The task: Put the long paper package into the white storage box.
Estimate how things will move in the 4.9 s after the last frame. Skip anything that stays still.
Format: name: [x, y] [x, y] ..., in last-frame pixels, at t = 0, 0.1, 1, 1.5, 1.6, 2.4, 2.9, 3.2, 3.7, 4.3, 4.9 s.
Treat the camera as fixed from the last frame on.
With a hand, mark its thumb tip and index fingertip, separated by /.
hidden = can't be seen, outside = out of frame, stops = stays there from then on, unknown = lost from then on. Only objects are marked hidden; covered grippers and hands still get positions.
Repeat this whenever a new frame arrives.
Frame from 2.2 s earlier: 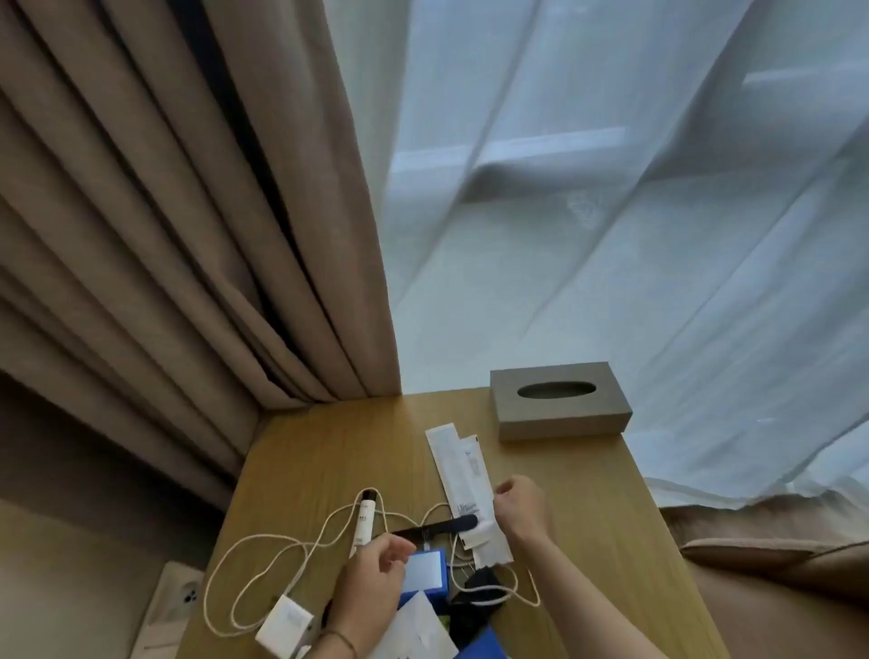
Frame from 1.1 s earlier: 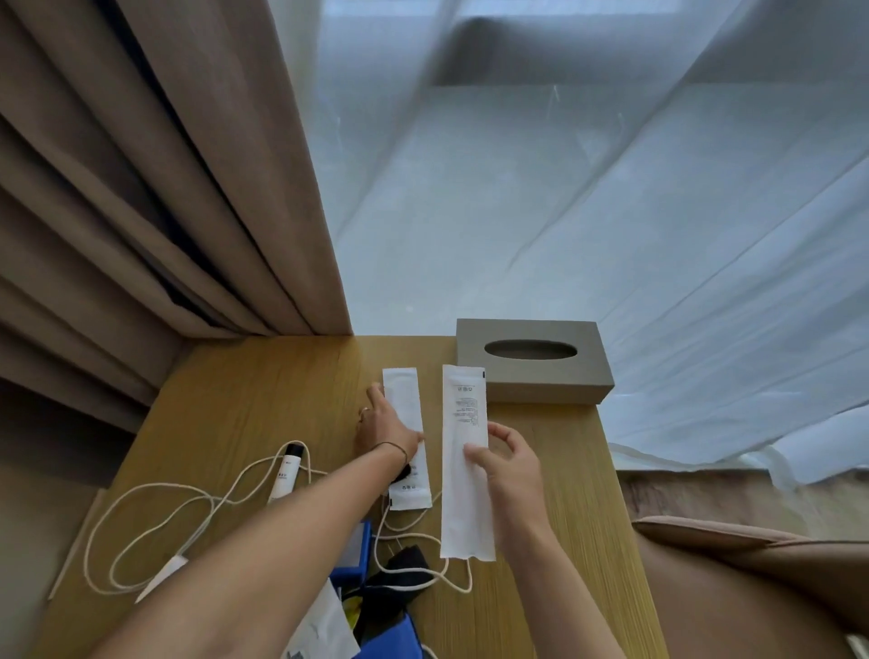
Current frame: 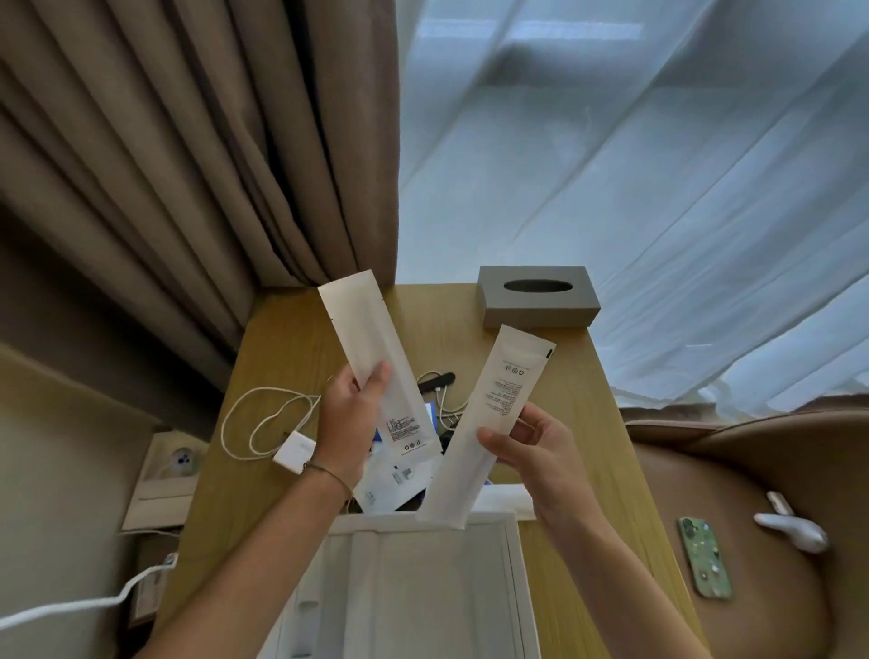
long white paper packet: [486, 425] [463, 476] [385, 651] [384, 637] [384, 641] outside stops
wide long white paper packet: [380, 370] [361, 401] [244, 589] [347, 640] [371, 649] [429, 638] [424, 628] stops
long white wrapped packet: [505, 501] [505, 501] [505, 501] [505, 501] [505, 501] [505, 501] [480, 502] [487, 469] [497, 493] [492, 582] outside
square white sachet: [394, 480] [394, 480] [394, 480] [394, 480] [394, 480] [394, 480] [394, 480] [394, 480] [415, 459] [414, 458] [341, 498]
left hand: [383, 359]/[387, 359] [367, 391]/[369, 389] [252, 582]/[258, 576] [347, 618]/[357, 602] [374, 621]/[380, 609] [440, 615]/[412, 608] [420, 594]/[408, 626] [393, 540]/[393, 555] [411, 474]/[398, 431] [406, 446]/[399, 440] [328, 462]/[314, 463]
right hand: [479, 440]/[483, 406] [464, 482]/[466, 446] [398, 621]/[398, 617] [404, 606]/[426, 638] [433, 576]/[444, 603] [513, 477]/[504, 484] [508, 499]/[501, 502] [515, 470]/[511, 468] [498, 495]/[501, 486] [488, 540]/[480, 521] [449, 601]/[459, 623]

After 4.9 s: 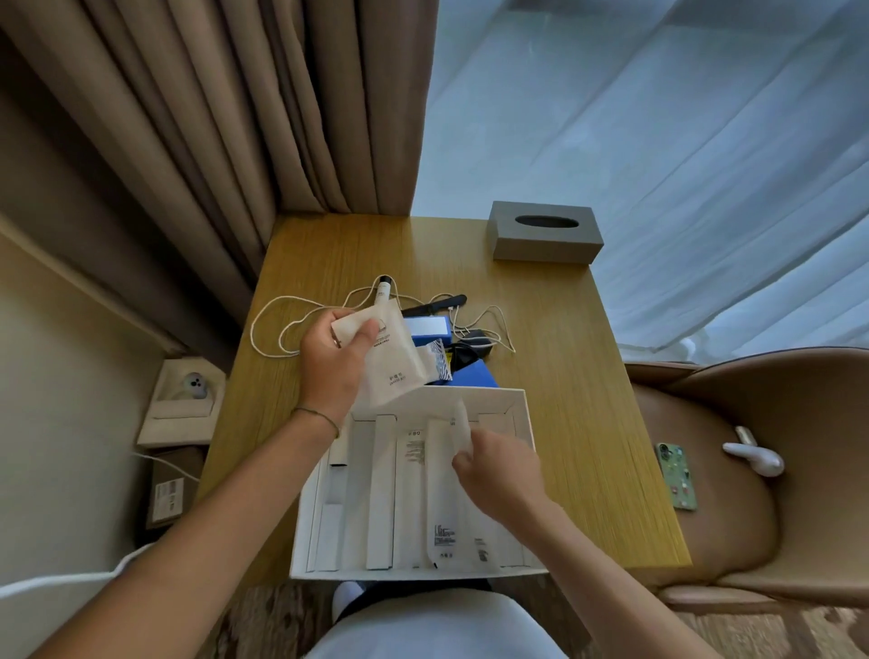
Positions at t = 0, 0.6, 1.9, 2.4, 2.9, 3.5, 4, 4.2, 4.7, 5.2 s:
long white wrapped packet: [471, 482] [438, 493] [469, 494] stops
square white sachet: [383, 353] [369, 444] [420, 523] stops
pale pink packet with patterned edge: [433, 361] [433, 361] [433, 361] [407, 368] [416, 340] [440, 352] [432, 440] [425, 447] [417, 456] [423, 443]
square white sachet: hidden [373, 367] [373, 367] [373, 367] [373, 367] [378, 373] [378, 361] [363, 329] [377, 425] [452, 506]
left hand: [375, 319]/[362, 320] [372, 420]/[360, 396] [423, 494]/[422, 463] [393, 399]/[401, 397] [366, 350]/[378, 351] [372, 360]/[391, 332] [376, 358]/[373, 343] [363, 324]/[347, 312] [371, 423]/[368, 399] [442, 494]/[439, 479]
right hand: [467, 451]/[476, 466] [473, 472]/[464, 472] [451, 373]/[445, 380] [418, 355]/[399, 344] [422, 346]/[426, 339] [443, 359]/[432, 341] [431, 455]/[431, 438] [424, 460]/[426, 449] [419, 455]/[432, 453] [481, 421]/[473, 432]

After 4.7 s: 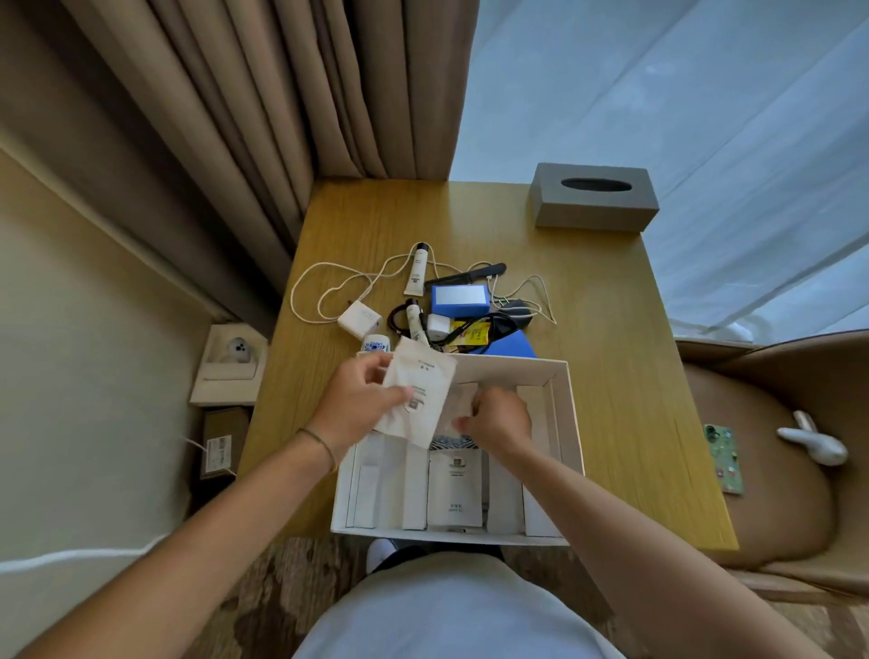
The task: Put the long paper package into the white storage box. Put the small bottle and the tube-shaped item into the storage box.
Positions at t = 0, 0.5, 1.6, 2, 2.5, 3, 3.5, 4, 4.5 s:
square white sachet: [415, 391] [487, 474] [496, 489] stops
yellow tea bag packet: [470, 332] [470, 332] [470, 332] [462, 330] [468, 294] [506, 284] [524, 304] [517, 397] hidden
small brown bottle: hidden hidden hidden [447, 354] [447, 354] [447, 337] [447, 318] [447, 296] [404, 333]
left hand: [410, 389]/[407, 364] [479, 463]/[476, 448] [455, 343]/[461, 339] [411, 313]/[425, 310] [406, 309]/[416, 310] [457, 339]/[453, 337] [467, 346]/[465, 332] [438, 310]/[439, 282] [408, 354]/[410, 324]
right hand: [455, 424]/[468, 422] [522, 392]/[512, 402] [503, 317]/[492, 323] [479, 337]/[477, 332] [486, 298]/[489, 303] [506, 297]/[502, 289] [522, 315]/[515, 307] [522, 388]/[540, 401] [492, 403]/[486, 399]

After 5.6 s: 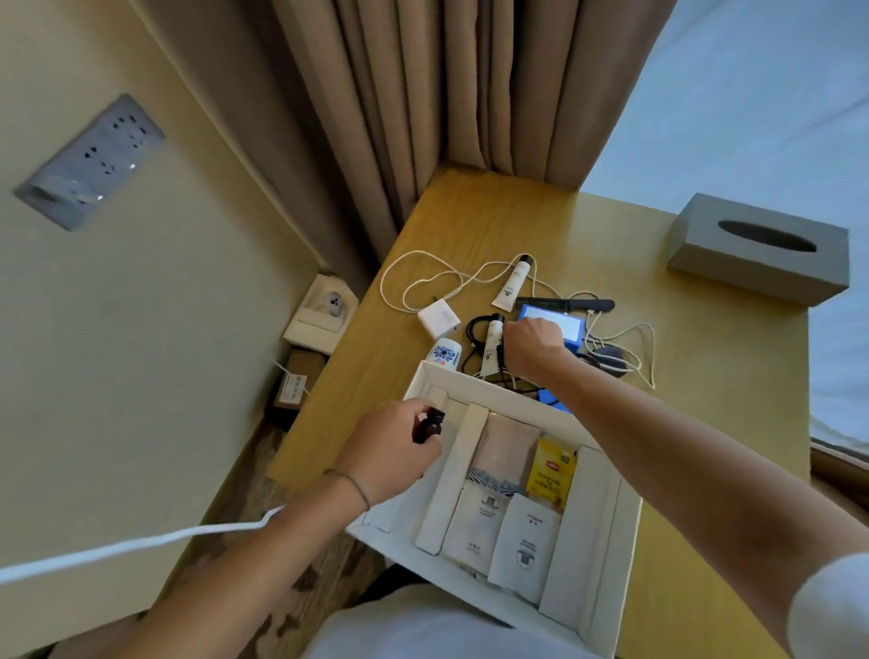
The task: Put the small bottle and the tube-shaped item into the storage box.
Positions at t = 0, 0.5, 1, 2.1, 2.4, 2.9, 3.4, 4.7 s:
small brown bottle: [428, 425] [416, 476] [406, 521] [417, 507] stops
small white plug adapter: hidden [510, 345] [478, 484] [461, 535] stops
white tube with black cap: [492, 347] [492, 347] [492, 347] [492, 347] [487, 353] [498, 328] [574, 319] [450, 442]
white tube with black cap: [513, 284] [513, 284] [513, 284] [513, 284] [513, 284] [513, 284] [517, 276] [426, 332]
left hand: [438, 433]/[442, 418] [428, 477]/[437, 466] [424, 492]/[431, 473] [441, 338]/[450, 342] [449, 323]/[456, 330] [466, 306]/[475, 314] [515, 280]/[513, 273] [427, 320]/[434, 323]
right hand: [520, 346]/[518, 343] [495, 349]/[516, 334] [455, 504]/[470, 464] [498, 331]/[487, 340] [493, 324]/[500, 319] [493, 310]/[505, 292] [573, 294]/[561, 305] [449, 417]/[465, 408]

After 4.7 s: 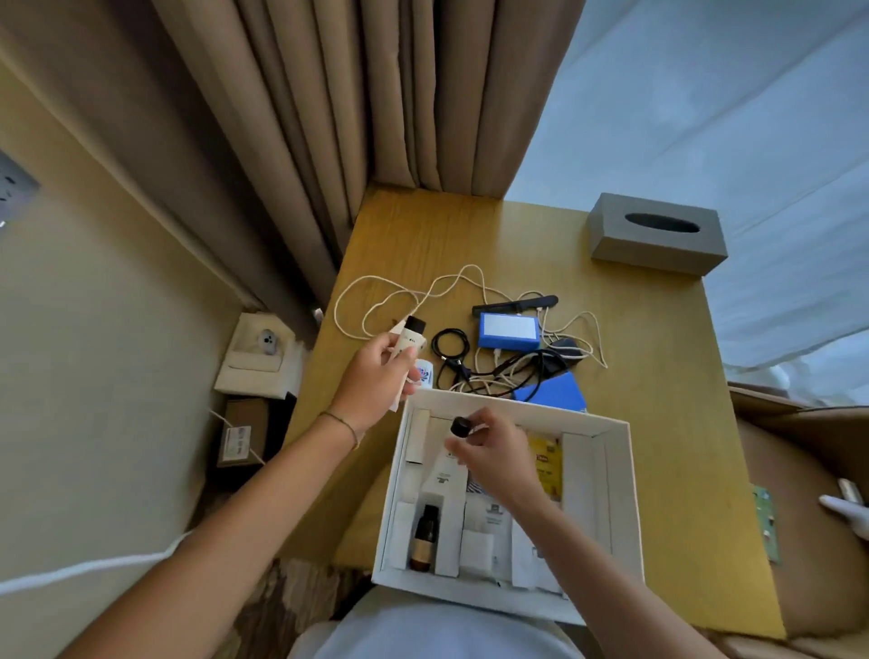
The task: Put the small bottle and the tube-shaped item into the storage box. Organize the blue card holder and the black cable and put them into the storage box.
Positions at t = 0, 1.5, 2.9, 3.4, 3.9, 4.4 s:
white tube with black cap: [405, 359] hidden [464, 436] stops
blue labeled pack with black cable: [509, 330] [509, 330] [521, 330] [511, 312] [487, 278] [485, 425]
left hand: [410, 347]/[416, 348] [381, 398]/[393, 397] [506, 349]/[525, 310] [506, 343]/[509, 293] [514, 261]/[475, 239] [489, 392]/[484, 388]
right hand: [445, 438]/[458, 425] [428, 464]/[442, 471] [568, 354]/[561, 362] [577, 341]/[567, 336] [562, 276]/[547, 292] [561, 306]/[558, 325]

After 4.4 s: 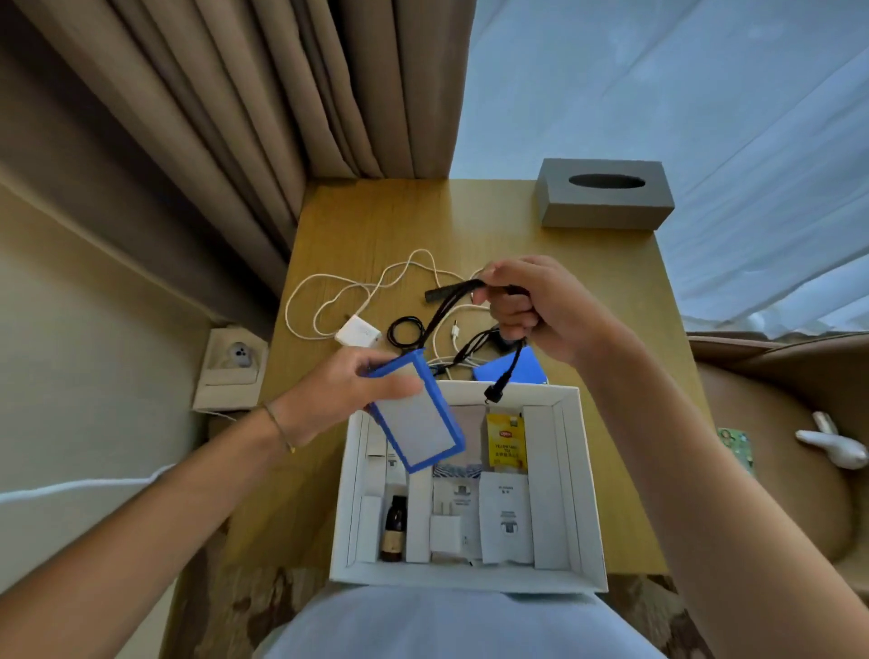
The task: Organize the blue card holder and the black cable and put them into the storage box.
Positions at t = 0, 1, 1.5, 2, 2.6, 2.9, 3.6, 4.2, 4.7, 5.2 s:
blue labeled pack with black cable: [414, 410] [515, 527] [500, 499] [512, 495] [505, 496] [513, 521] [501, 520] stops
left hand: [415, 377]/[419, 373] [491, 495]/[501, 487] [483, 441]/[487, 437] [509, 463]/[511, 450] [494, 462]/[494, 442] [426, 485]/[420, 490] [454, 467]/[453, 473] [442, 476]/[424, 466] [482, 339]/[489, 348] [490, 335]/[501, 337]
right hand: [481, 279]/[477, 299] [516, 371]/[496, 383] [501, 418]/[483, 454] [524, 444]/[501, 448] [509, 479]/[503, 457] [520, 497]/[518, 481] [528, 485]/[518, 475] [501, 414]/[499, 417] [542, 375]/[519, 341] [528, 389]/[519, 349]

